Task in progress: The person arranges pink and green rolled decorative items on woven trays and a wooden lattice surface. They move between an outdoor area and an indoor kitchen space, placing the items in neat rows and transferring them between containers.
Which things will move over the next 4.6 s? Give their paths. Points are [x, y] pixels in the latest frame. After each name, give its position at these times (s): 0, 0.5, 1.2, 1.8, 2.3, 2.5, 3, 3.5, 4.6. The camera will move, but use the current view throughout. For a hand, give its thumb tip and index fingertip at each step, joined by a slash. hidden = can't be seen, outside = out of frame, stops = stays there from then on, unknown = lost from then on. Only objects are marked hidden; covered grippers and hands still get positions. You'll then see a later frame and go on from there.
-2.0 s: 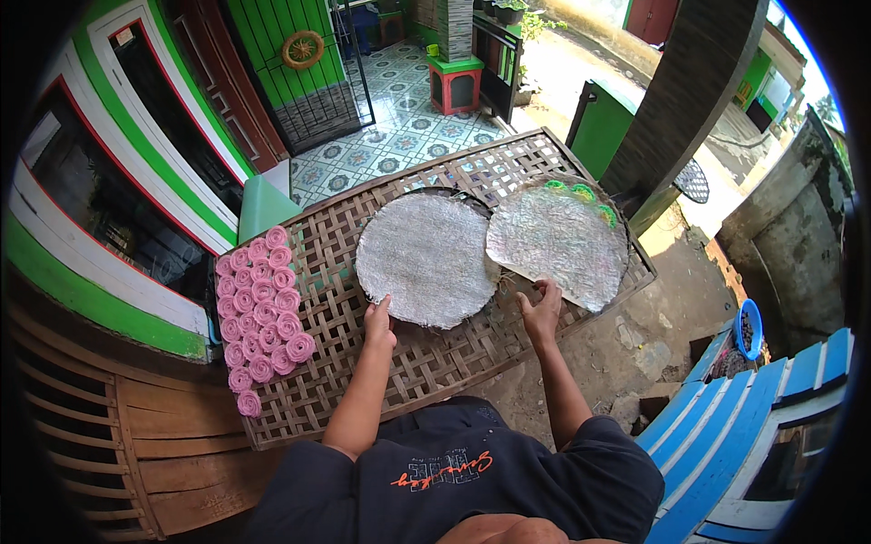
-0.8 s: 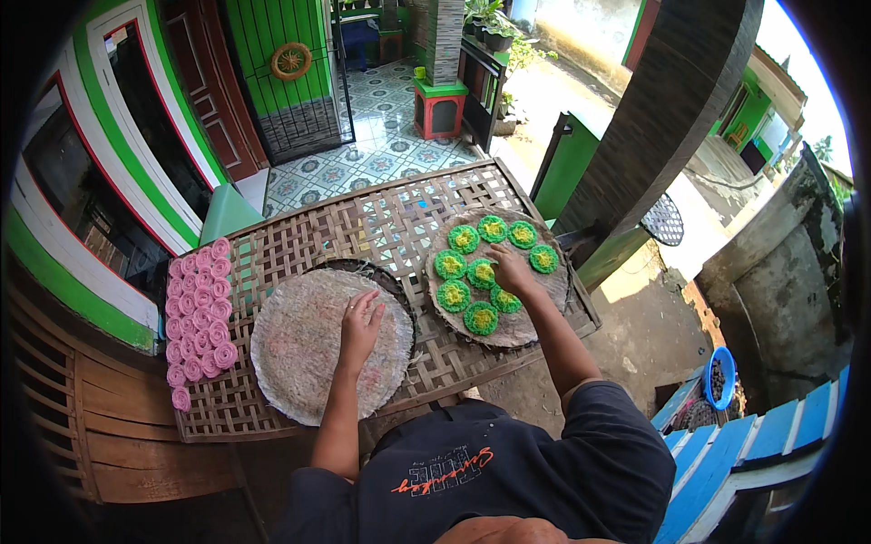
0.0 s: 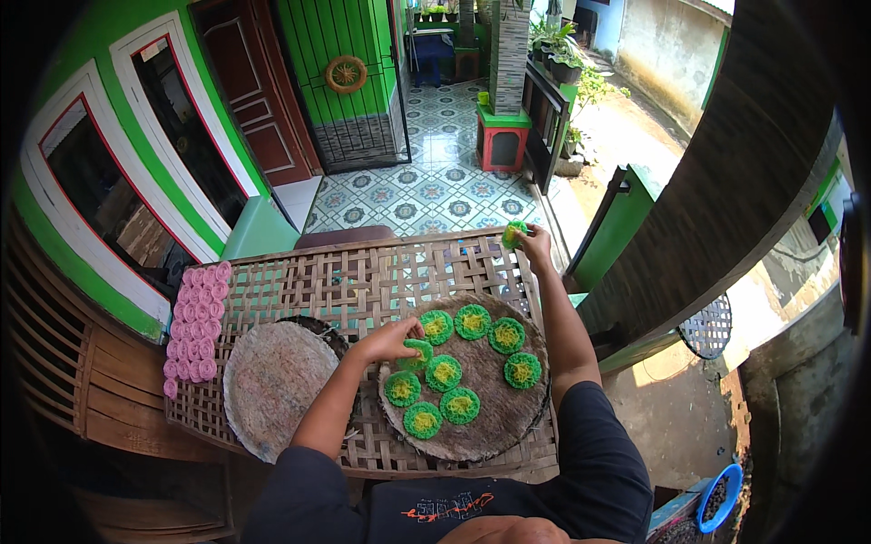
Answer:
round woven tray with brown cloth liner: [463, 377] [463, 377] [463, 377] [425, 383] [386, 392] stops
green rosette with yellow center: [514, 235] [508, 238] [498, 241] stops
green rosette with yellow center: [415, 354] [494, 243] [503, 264] stops
green rosette with yellow center: [472, 322] [472, 322] [467, 327] [497, 291] [509, 290] stops
green rosette with yellow center: [506, 336] [506, 336] [506, 336] [506, 336] [506, 336] [396, 343] [520, 301] [516, 317] [516, 317]
green rosette with yellow center: [434, 326] [434, 326] [434, 326] [434, 326] [338, 361] [345, 358] [335, 363] [487, 341] [526, 346]
green rosette with yellow center: [460, 405] [460, 405] [460, 405] [460, 405] [460, 405] [460, 405] [460, 405] [460, 405] [398, 418]
left hand: [418, 351]/[418, 335] [488, 248]/[480, 236] [422, 319]/[412, 310] [352, 340]/[346, 331] [341, 360]/[338, 340] [345, 362]/[346, 342] [334, 354]/[328, 349] [477, 333]/[475, 326] [395, 413]/[399, 399]
right hand: [512, 232]/[519, 226] [502, 242]/[502, 234] [476, 317]/[453, 312] [491, 288]/[497, 276] [475, 294]/[476, 277] [398, 336]/[384, 330] [517, 300]/[520, 289] [504, 332]/[502, 323] [546, 371]/[548, 362]

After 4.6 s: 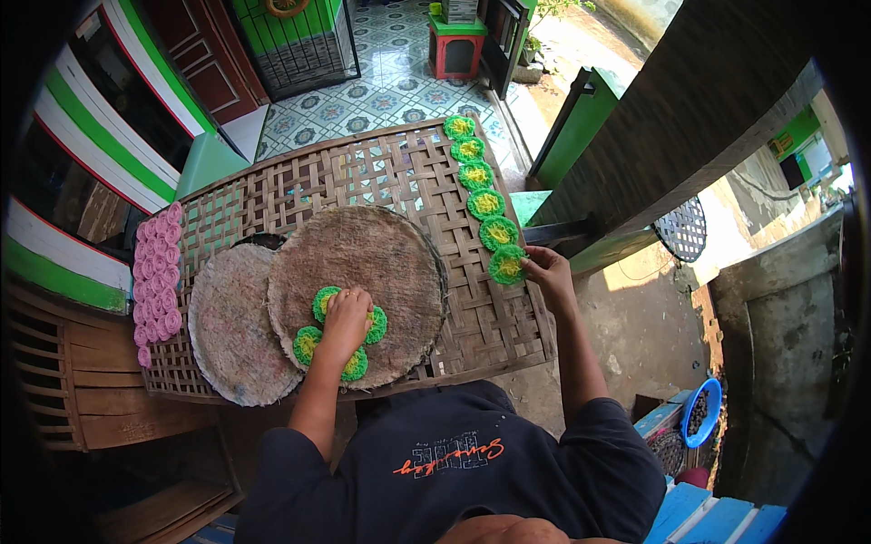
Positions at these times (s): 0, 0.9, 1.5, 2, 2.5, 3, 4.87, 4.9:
round woven tray with white cloth liner: [252, 313] [252, 313] [252, 313] [252, 313] [252, 313] [252, 313] [230, 336] [228, 335]
round whitish cover sheet: [245, 324] [245, 324] [245, 324] [245, 324] [245, 324] [245, 324] [214, 352] [211, 353]
round woven tray with brown cloth liner: [358, 295] [358, 295] [358, 295] [358, 295] [358, 295] [358, 295] [491, 389] [496, 391]
green rosette with yellow center: [370, 324] [519, 302] [515, 303] [515, 303] [515, 303] [515, 303] hidden hidden
green rosette with yellow center: [328, 303] [339, 304] [546, 329] [534, 334] [521, 339] [521, 339] hidden hidden
green rosette with yellow center: [352, 363] [352, 363] [358, 361] [374, 329] [455, 139] [434, 135] stops
green rosette with yellow center: [309, 345] [309, 345] [309, 345] [309, 345] [315, 343] [342, 223] [415, 183] [415, 183]
left hand: [367, 321]/[369, 303] [342, 304]/[328, 290] [372, 357]/[370, 328] [391, 323]/[381, 314] [318, 346]/[308, 328] [337, 218]/[330, 209] [204, 348]/[201, 333] [198, 347]/[194, 329]
right hand: [525, 261]/[525, 251] [529, 300]/[533, 287] [544, 332]/[543, 321] [481, 319]/[484, 294] [444, 142]/[449, 133] [370, 175]/[365, 174] [577, 430]/[583, 412] [576, 433]/[583, 415]

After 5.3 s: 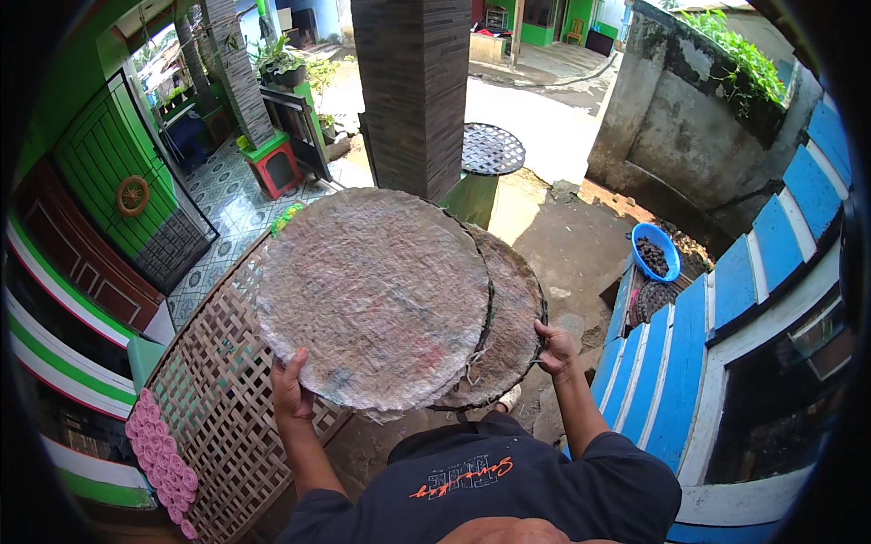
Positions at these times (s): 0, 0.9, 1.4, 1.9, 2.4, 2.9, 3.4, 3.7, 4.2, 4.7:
round woven tray with white cloth liner: [377, 299] [627, 236] [665, 284] [667, 300] [676, 301] [676, 301] hidden hidden hidden hidden
round whitish cover sheet: [373, 299] [634, 226] [672, 271] [678, 288] [693, 296] [693, 296] hidden hidden hidden hidden
round woven tray with brown cloth liner: [487, 316] [624, 248] [653, 303] [647, 324] hidden hidden hidden hidden hidden hidden
dark round open-weave bamboo tray: [489, 148] [489, 148] [477, 149] [527, 135] [675, 237] [666, 302] [653, 289] hidden hidden hidden
left hand: [304, 355]/[295, 336] [466, 170]/[456, 186] [456, 165]/[450, 180] [496, 163]/[497, 163] [632, 230]/[634, 230] [634, 297]/[627, 289] [575, 336]/[575, 332] [536, 440]/[541, 431] outside outside
right hand: [539, 319]/[525, 316] [636, 296]/[634, 287] [642, 332]/[644, 327] [633, 339]/[620, 344] [608, 318]/[602, 326] [462, 310]/[462, 304] [481, 391]/[472, 385] [458, 483]/[451, 480] [347, 507]/[345, 494] outside

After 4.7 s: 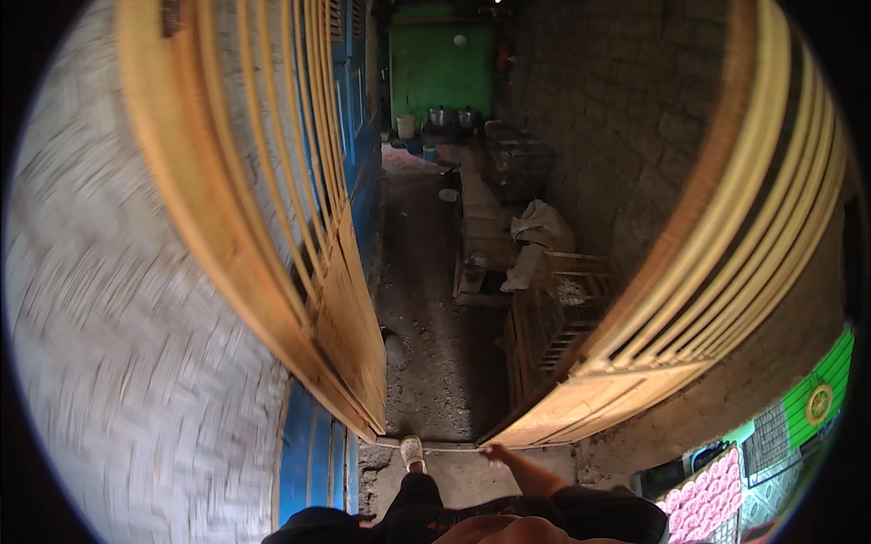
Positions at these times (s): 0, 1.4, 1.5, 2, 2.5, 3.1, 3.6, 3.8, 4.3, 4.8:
left hand: [377, 509]/[376, 515] [370, 210]/[367, 214] [378, 193]/[376, 196] [392, 168]/[389, 173] [382, 143]/[380, 147] [399, 138]/[397, 141] [413, 130]/[411, 133] [415, 131]/[412, 135] [413, 128]/[412, 131] [438, 124]/[439, 127]
right hand: [470, 451]/[478, 455] [443, 220]/[442, 226] [446, 214]/[446, 222] [446, 177]/[450, 181] [435, 156]/[437, 158] [444, 148]/[444, 150] [443, 125]/[445, 127] [445, 123]/[447, 126] [438, 105]/[439, 105] [428, 110]/[428, 108]

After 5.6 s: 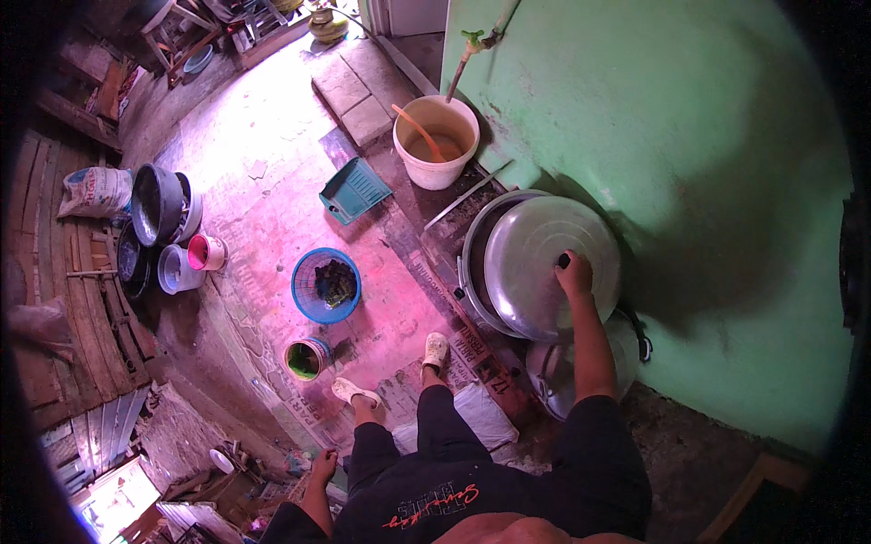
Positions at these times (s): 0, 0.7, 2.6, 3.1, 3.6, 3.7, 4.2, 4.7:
large aluminum pot lid with black knob: [551, 267] [616, 352] [333, 287] stops
clear plastic sheet: hidden [524, 261] [524, 261] [524, 261] [524, 261] [531, 261] [549, 268] [591, 320]
left hand: [337, 451]/[335, 448] [329, 427]/[329, 422] [348, 440]/[331, 425] [356, 427]/[341, 411] [371, 426]/[355, 410] [373, 426]/[357, 410] [374, 430]/[359, 415] [364, 429]/[354, 414]
right hand: [559, 267]/[568, 252] [617, 352]/[633, 337] [332, 293]/[327, 283] [329, 338]/[328, 327] [489, 229]/[493, 233] [487, 231]/[491, 235] [574, 272]/[575, 273] [646, 339]/[644, 341]

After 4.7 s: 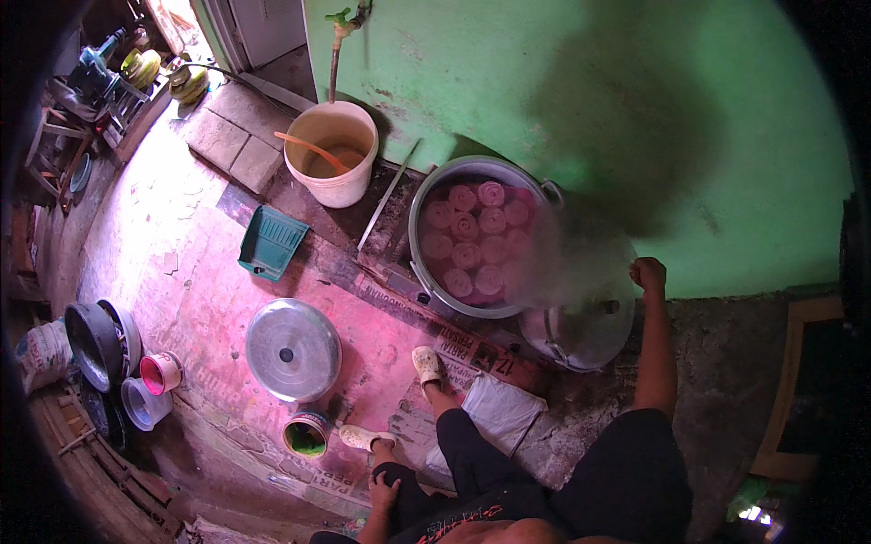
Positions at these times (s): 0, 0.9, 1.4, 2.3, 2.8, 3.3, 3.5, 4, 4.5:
clear plastic sheet: [572, 265] [514, 312] [315, 377] [287, 349] stops
string-handled steamer tray of pink rosettes: [479, 241] [479, 241] [479, 241] [479, 241] [479, 241] [479, 241] [479, 241] [489, 235] [546, 223]
left hand: [401, 480]/[383, 470] [400, 489]/[383, 480] [396, 507]/[379, 497] [397, 482]/[380, 474] [403, 471]/[383, 461] [425, 345]/[422, 334] [475, 250]/[471, 247] [470, 242]/[477, 243] [444, 253]/[460, 245]
right hand: [638, 259]/[636, 261] [421, 287]/[417, 281] [268, 329]/[271, 330] [452, 283]/[457, 278] [473, 243]/[483, 233] [481, 243]/[486, 236] [486, 237]/[486, 237] [558, 206]/[551, 212] [637, 179]/[626, 186]

